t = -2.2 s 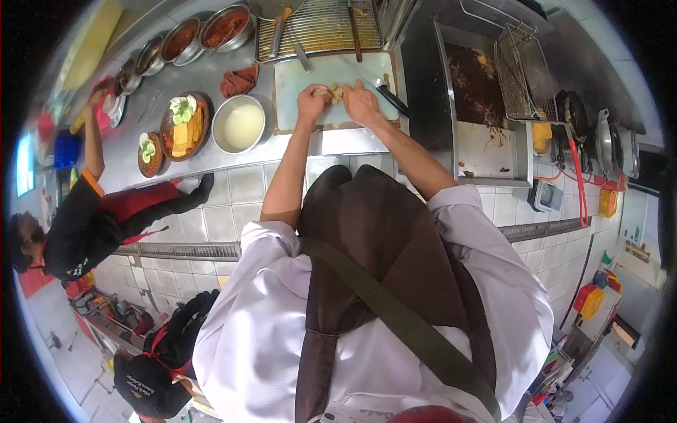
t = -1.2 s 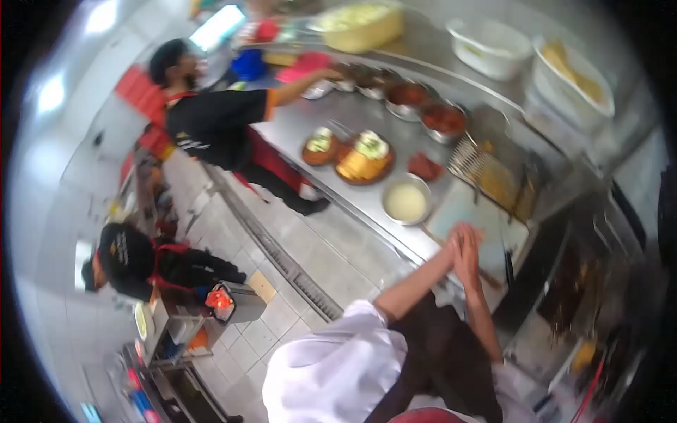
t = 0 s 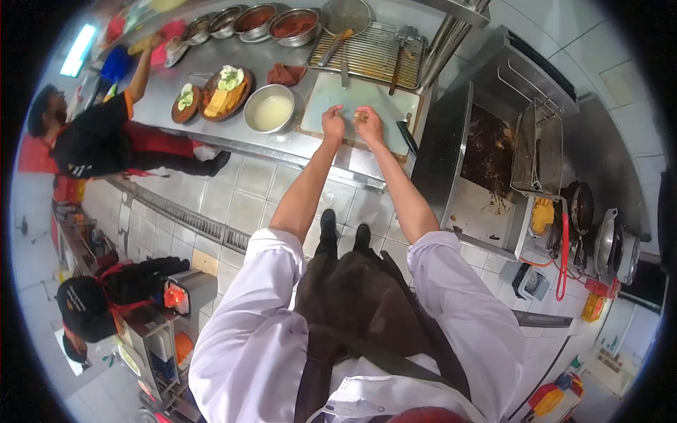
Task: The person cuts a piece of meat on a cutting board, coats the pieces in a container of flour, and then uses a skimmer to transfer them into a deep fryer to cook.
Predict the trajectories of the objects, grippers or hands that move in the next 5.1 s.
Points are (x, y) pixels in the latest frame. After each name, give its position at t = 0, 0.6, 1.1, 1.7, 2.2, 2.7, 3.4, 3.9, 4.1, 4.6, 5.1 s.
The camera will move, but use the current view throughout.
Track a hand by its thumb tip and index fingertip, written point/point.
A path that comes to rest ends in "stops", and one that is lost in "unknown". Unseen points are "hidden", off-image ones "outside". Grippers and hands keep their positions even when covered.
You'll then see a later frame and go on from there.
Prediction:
black-handled kitchen knife: (401, 125) (399, 116) (340, 132) (331, 130) (347, 138) (390, 121) stops
pieces of brown meat: (361, 116) (364, 114) (364, 114) (364, 114) (364, 114) (364, 114) (343, 115) (339, 107) (337, 104) (346, 106) (362, 102)
left hand: (339, 109)/(341, 104) (328, 119)/(332, 106) (323, 120)/(322, 117) (325, 120)/(324, 117) (325, 119)/(325, 113) (330, 117)/(328, 115) (327, 129)/(325, 116) (302, 162)/(295, 160) (299, 154)/(295, 154) (312, 171)/(308, 170) (290, 142)/(290, 138)
right hand: (356, 117)/(356, 107) (406, 127)/(411, 114) (348, 152)/(352, 143) (340, 149)/(341, 146) (352, 157)/(356, 153) (401, 134)/(406, 127) (344, 119)/(349, 99) (321, 110)/(331, 92) (326, 109)/(333, 98) (341, 111)/(342, 100) (355, 101)/(358, 96)

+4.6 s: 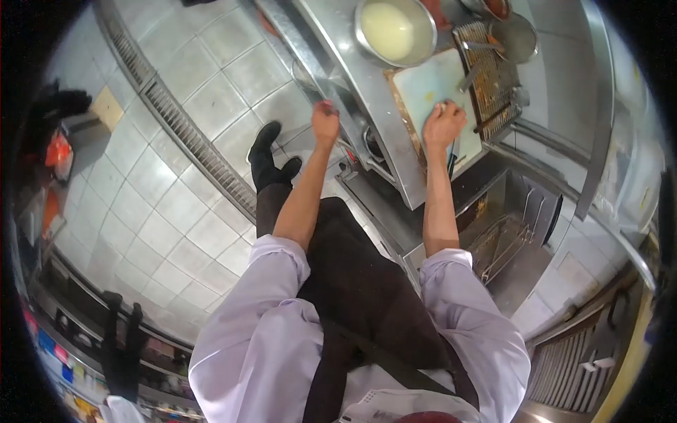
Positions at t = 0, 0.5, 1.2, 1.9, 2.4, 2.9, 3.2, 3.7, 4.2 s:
pieces of brown meat: (446, 106) (457, 116) (462, 67) (417, 44) (389, 32) stops
left hand: (334, 107)/(330, 101) (388, 93)/(389, 87) (445, 125)/(454, 111) (429, 94)/(447, 96) (486, 85)/(483, 82) (407, 26)/(401, 17) (402, 17)/(410, 4) (312, 39)/(306, 33) (310, 83)/(305, 77)
right hand: (438, 103)/(449, 98) (453, 108)/(459, 107) (458, 66)/(459, 56) (395, 30)/(392, 21) (452, 121)/(466, 112) (442, 115)/(445, 99) (431, 110)/(431, 99) (455, 74)/(454, 69) (397, 66)/(403, 51)

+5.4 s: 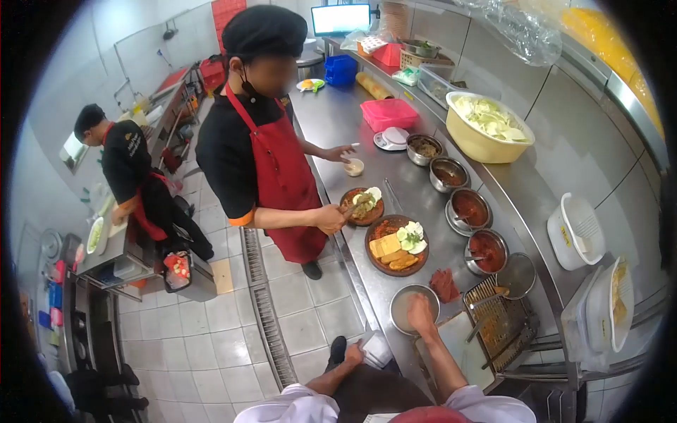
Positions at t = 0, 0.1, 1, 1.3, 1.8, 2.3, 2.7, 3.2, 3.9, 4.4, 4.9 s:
pieces of brown meat: hidden hidden hidden hidden hidden hidden (414, 300) hidden hidden hidden (402, 316)
clear plastic container of flour: (376, 350) (369, 346) (324, 304) (330, 302) (333, 303) (333, 305) (335, 304) (341, 305) (345, 309) stops
small metal tongs: hidden (363, 355) (328, 316) (333, 316) (334, 319) (334, 320) (338, 319) (342, 319) stops
left hand: (360, 348)/(361, 334) (349, 344)/(351, 331) (314, 312)/(311, 299) (316, 306)/(316, 297) (320, 312)/(321, 297) (320, 306)/(326, 298) (318, 309)/(329, 298) (323, 308)/(334, 298) (331, 311)/(336, 298) stops
right hand: (409, 304)/(410, 297) (404, 303)/(407, 293) (405, 313)/(404, 295) (403, 313)/(406, 296) (406, 315)/(405, 300) (408, 314)/(411, 297) (407, 316)/(410, 299) (400, 312)/(400, 301) (385, 315)/(400, 298) (384, 310)/(395, 305) (395, 302)/(396, 305)

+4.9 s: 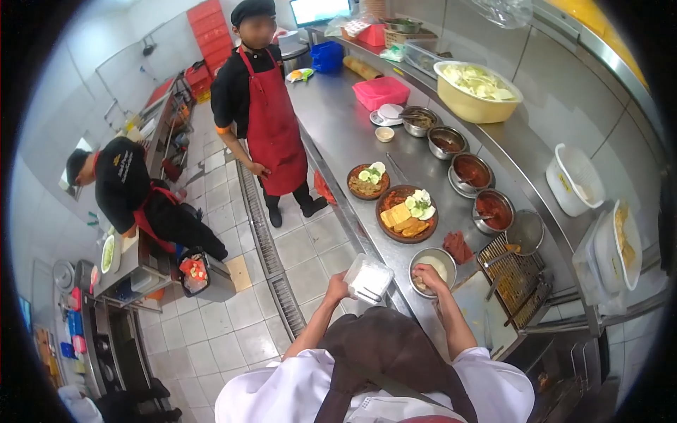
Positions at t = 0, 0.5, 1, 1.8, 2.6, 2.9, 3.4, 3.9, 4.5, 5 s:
pieces of brown meat: (421, 281) (422, 280) (423, 280) (399, 270) (359, 278) (362, 278) (363, 279) (363, 281) (361, 281) (345, 284)
clear plastic container of flour: (368, 279) (370, 277) (372, 276) (375, 276) (370, 274) (373, 274) (374, 276) (375, 278) (371, 279) (357, 267)
small metal tongs: (368, 294) (371, 292) (371, 291) (373, 292) (371, 290) (373, 291) (375, 293) (375, 294) (374, 294) (343, 266)
left hand: (351, 283)/(355, 268) (352, 280)/(357, 265) (352, 281)/(356, 264) (354, 279)/(360, 265) (351, 277)/(359, 267) (359, 282)/(362, 266) (358, 282)/(362, 266) (360, 283)/(364, 269) (358, 280)/(365, 269) (340, 273)/(346, 263)
right hand: (412, 268)/(414, 272) (406, 276)/(413, 271) (419, 269)/(417, 266) (396, 260)/(394, 251) (424, 265)/(422, 258) (424, 279)/(423, 270) (411, 278)/(412, 278) (414, 278)/(414, 277) (373, 274)/(366, 266) (360, 285)/(356, 277)

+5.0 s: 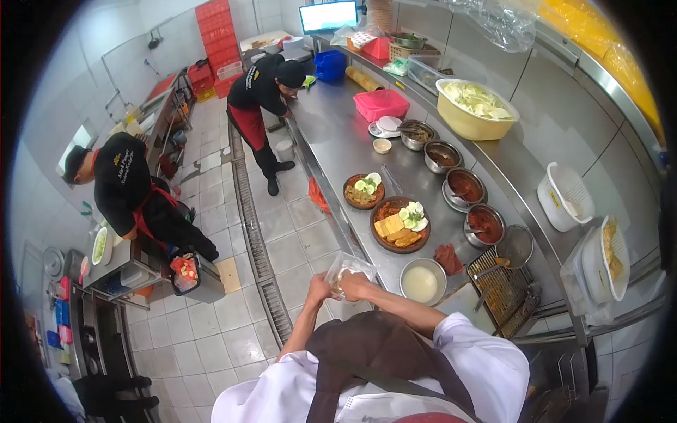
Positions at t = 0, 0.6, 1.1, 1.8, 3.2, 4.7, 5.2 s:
pieces of brown meat: (337, 290) (291, 234) (317, 149) (342, 135) (329, 132) (357, 240) (405, 283)
clear plastic container of flour: (350, 274) (295, 229) (320, 154) (348, 137) (333, 134) (363, 245) (416, 284)
small metal tongs: (336, 272) (303, 238) (321, 160) (345, 142) (333, 140) hidden (406, 285)
left hand: (333, 279)/(340, 269) (278, 238)/(287, 229) (303, 139)/(296, 126) (315, 26)/(308, 21) (321, 128)/(317, 128) (343, 246)/(339, 249) (393, 285)/(386, 287)
right hand: (352, 291)/(349, 284) (308, 204)/(311, 196) (337, 151)/(336, 152) (363, 138)/(363, 136) (353, 132)/(353, 132) (368, 253)/(370, 253) (415, 290)/(416, 288)

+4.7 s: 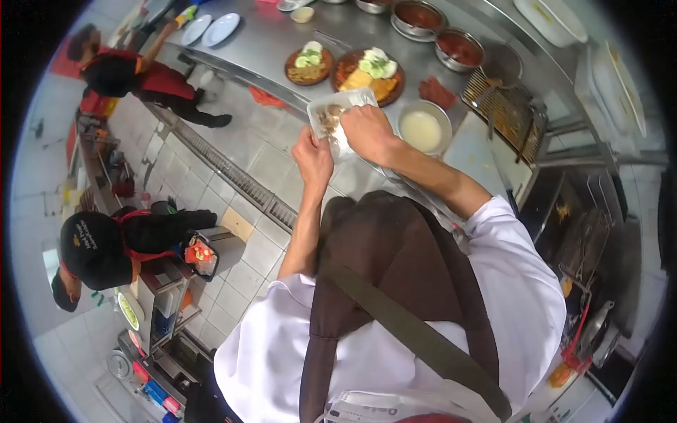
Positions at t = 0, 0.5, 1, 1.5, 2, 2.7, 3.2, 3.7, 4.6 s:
pieces of brown meat: (331, 118) (412, 140) (452, 175) (471, 182) (481, 192) hidden hidden (518, 177) (511, 188)
clear plastic container of flour: (341, 121) (424, 137) (461, 160) (480, 173) (490, 178) (485, 176) (479, 158) (527, 172) (519, 177)
small metal tongs: hidden (414, 143) (458, 163) (478, 167) (495, 169) (476, 177) (484, 166) (564, 230) (544, 258)
left hand: (319, 134)/(317, 139) (399, 149)/(393, 155) (440, 168)/(437, 173) (461, 176)/(457, 180) (470, 180)/(467, 183) (456, 182)/(454, 180) (455, 164)/(453, 163) (513, 167)/(511, 165) (505, 172)/(503, 170)
right hand: (351, 126)/(354, 125) (427, 144)/(425, 141) (470, 164)/(468, 162) (483, 167)/(486, 165) (500, 180)/(501, 175) (483, 179)/(487, 177) (489, 181)/(488, 176) (563, 249)/(561, 244) (547, 265)/(546, 267)

